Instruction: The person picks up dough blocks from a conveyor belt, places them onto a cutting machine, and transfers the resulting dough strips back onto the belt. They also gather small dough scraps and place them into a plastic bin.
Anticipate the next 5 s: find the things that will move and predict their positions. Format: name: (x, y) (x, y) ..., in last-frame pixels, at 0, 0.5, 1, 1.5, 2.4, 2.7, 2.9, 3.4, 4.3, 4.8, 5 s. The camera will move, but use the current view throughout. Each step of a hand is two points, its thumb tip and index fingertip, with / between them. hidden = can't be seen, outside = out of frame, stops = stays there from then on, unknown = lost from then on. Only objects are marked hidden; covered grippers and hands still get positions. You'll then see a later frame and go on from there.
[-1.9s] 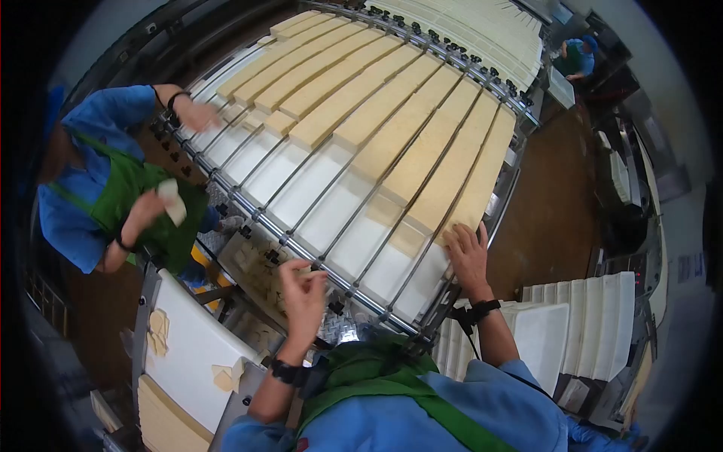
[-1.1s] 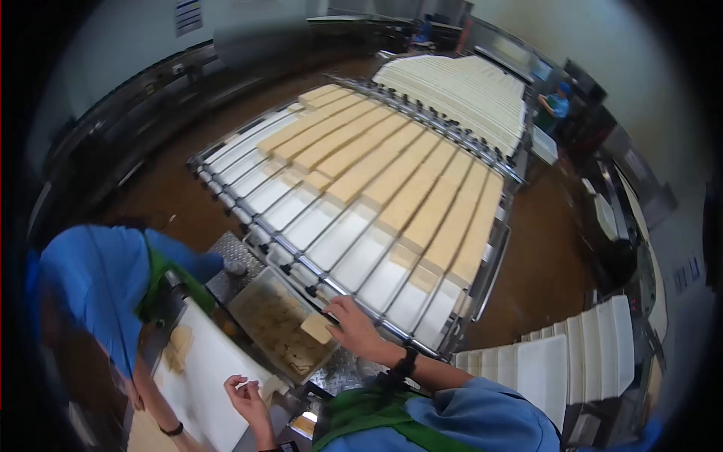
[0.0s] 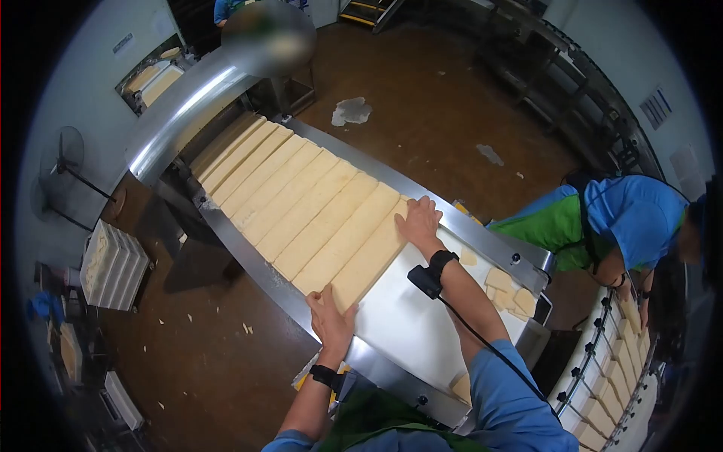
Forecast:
long pale dough block: (371, 258) (426, 294) (505, 360) (579, 427) (587, 426) (584, 426) (583, 428) (581, 431) (588, 435) stops
left hand: (355, 309)/(328, 286) (383, 332)/(367, 298) (431, 356)/(439, 329) (555, 434)/(577, 413) (562, 412)/(578, 404) (540, 408)/(557, 395) (523, 413)/(540, 400) (510, 405)/(526, 391) (503, 411)/(519, 398) (509, 394)/(517, 383) (438, 344)/(433, 331)
right hand: (396, 219)/(410, 206) (456, 273)/(477, 269) (517, 360)/(538, 355) (586, 424)/(589, 426) (566, 420)/(584, 413) (561, 416)/(579, 417) (562, 415)/(578, 417) (565, 417)/(579, 419) (559, 447)/(574, 448) (557, 446)/(570, 448) (592, 414)/(605, 411)

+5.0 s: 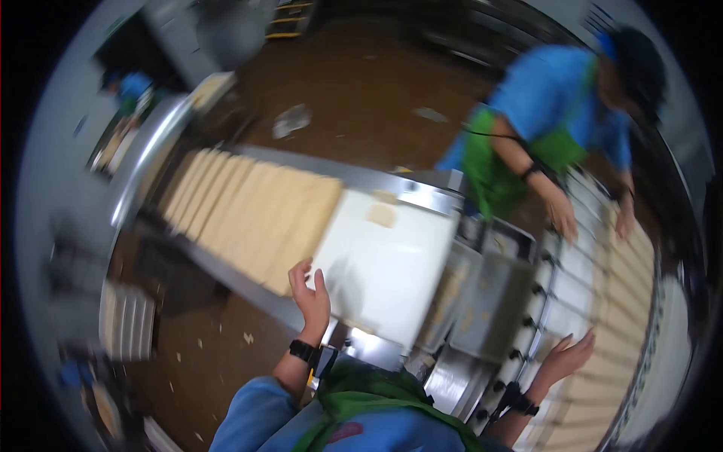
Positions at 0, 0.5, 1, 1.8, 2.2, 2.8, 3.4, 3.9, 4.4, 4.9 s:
long pale dough block: (311, 235) (308, 238) (339, 257) (540, 312) (570, 319) (578, 323) stops
small dough scrap: hidden hidden hidden hidden hidden (548, 298) (472, 316) hidden hidden hidden
left hand: (319, 273)/(310, 261) (301, 287)/(275, 273) (325, 295)/(300, 273) (493, 318)/(508, 289) (557, 325)/(573, 299) (549, 304)/(551, 287) (473, 301)/(472, 278) (432, 325)/(434, 309) (431, 335)/(434, 323) (424, 340)/(428, 328)
right hand: (574, 336)/(591, 329) (327, 202)/(334, 186) (362, 210)/(373, 194) (581, 319)/(594, 321) (584, 323)/(593, 328) (561, 318)/(578, 317) (548, 312)/(575, 314) (552, 313)/(572, 316) (560, 317)/(567, 311) (553, 316)/(562, 301)

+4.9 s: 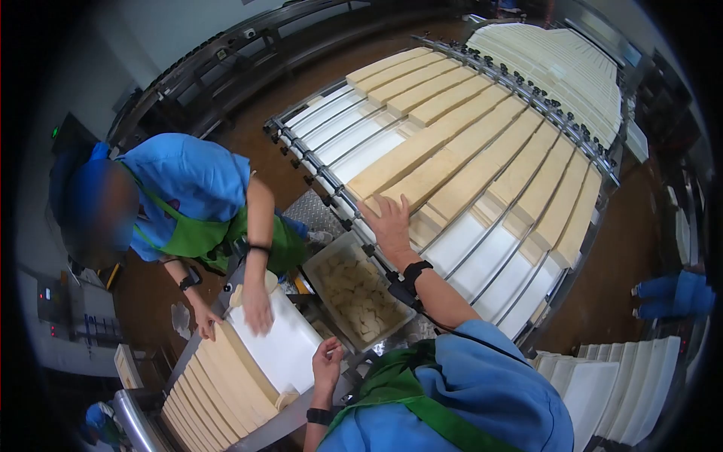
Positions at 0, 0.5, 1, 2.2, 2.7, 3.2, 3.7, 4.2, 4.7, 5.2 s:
long pale dough block: hidden hidden hidden (227, 388) (235, 379) (256, 352) (423, 290) (481, 263) (495, 249) (503, 239)
small dough scrap: hidden hidden hidden hidden hidden hidden hidden hidden (467, 281) (424, 289)
left hand: (339, 347)/(334, 338) (343, 353)/(340, 345) (338, 357)/(334, 347) (252, 414)/(237, 423) (254, 407)/(238, 415) (264, 388)/(241, 380) (388, 348)/(368, 318) (461, 301)/(454, 277) (472, 282)/(463, 257) (421, 298)/(409, 270)
right hand: (376, 219)/(362, 205) (369, 223)/(366, 221) (375, 219)/(362, 201) (204, 362)/(199, 351) (209, 353)/(209, 341) (253, 329)/(257, 311) (472, 243)/(482, 234) (504, 218)/(516, 218) (491, 251)/(505, 227) (468, 282)/(473, 249)

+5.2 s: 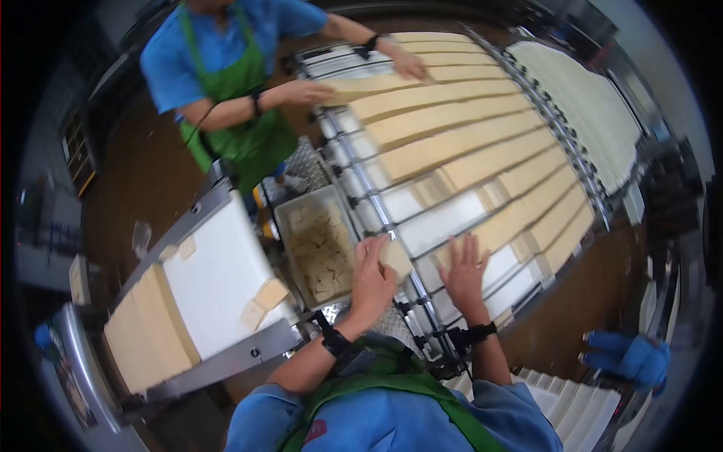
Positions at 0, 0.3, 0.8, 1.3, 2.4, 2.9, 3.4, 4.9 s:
long pale dough block: (167, 316) (167, 316) (167, 317) (181, 315) (475, 289) (485, 281) (505, 266) hidden
left hand: (389, 269)/(386, 235) (219, 314)/(203, 308) (197, 348)/(179, 355) (197, 342)/(178, 349) (436, 339)/(439, 297) (458, 319)/(446, 281) (454, 302)/(447, 277) (189, 350)/(174, 355)
right hand: (439, 268)/(454, 237) (323, 255)/(319, 219) (158, 286)/(153, 269) (172, 273)/(170, 263) (528, 258)/(529, 257) (522, 244)/(533, 240) (459, 299)/(477, 271) (156, 282)/(156, 272)

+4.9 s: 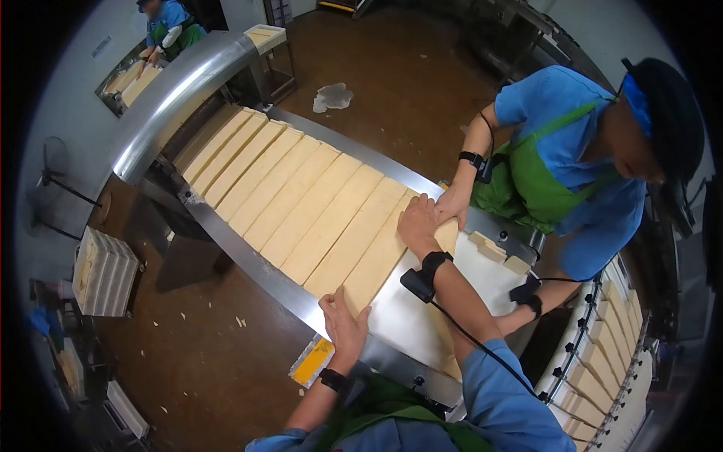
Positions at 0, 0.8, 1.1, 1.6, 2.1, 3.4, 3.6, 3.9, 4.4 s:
long pale dough block: (378, 255) (402, 269) (435, 304) (520, 409) outside outside stops
small dough scrap: hidden hidden hidden hidden hidden (531, 415) (508, 383) hidden hidden
left hand: (367, 311)/(340, 289) (383, 316)/(361, 291) (404, 336)/(406, 293) (507, 416)/(536, 404) outside (527, 417)/(532, 404) (502, 388)/(517, 365) (378, 332)/(352, 317) (388, 329)/(361, 304)
right hand: (406, 213)/(414, 206) (431, 231)/(448, 221) (487, 294)/(507, 293) (558, 438)/(562, 443) outside outside (541, 435)/(570, 425) (476, 327)/(489, 302) (425, 225)/(439, 212)

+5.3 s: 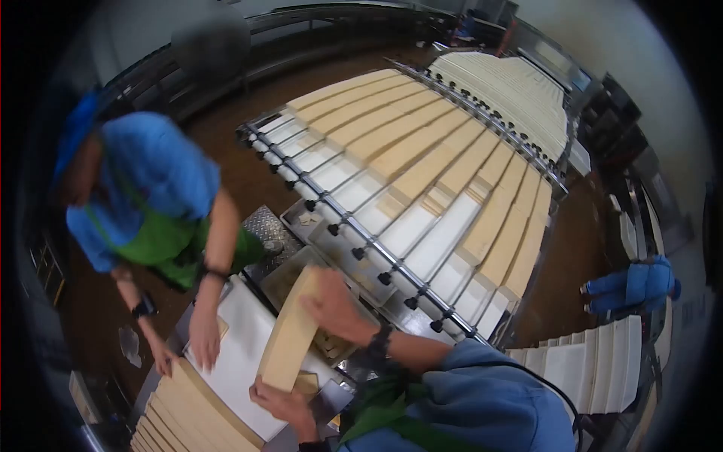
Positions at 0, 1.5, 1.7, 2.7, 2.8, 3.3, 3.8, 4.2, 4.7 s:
long pale dough block: (293, 328) (451, 223) (452, 223) (470, 202) hidden hidden hidden hidden hidden
long pale dough block: hidden hidden hidden (218, 400) (218, 400) (217, 404) (220, 401) (241, 364) (353, 259)
small dough scrap: hidden hidden hidden (361, 276) (318, 305) hidden hidden hidden hidden
left hand: (286, 384)/(259, 376) (446, 255)/(428, 234) (449, 251)/(432, 230) (348, 293)/(335, 272) (285, 341)/(271, 330) (265, 428)/(246, 442) (268, 423)/(248, 437) (272, 400)/(239, 404) (328, 316)/(300, 297)
right hand: (305, 298)/(314, 272) (457, 193)/(472, 185) (461, 188)/(475, 182) (439, 241)/(442, 213) (436, 240)/(437, 209) (197, 367)/(183, 356) (192, 365)/(184, 351) (233, 325)/(233, 301) (380, 225)/(397, 202)

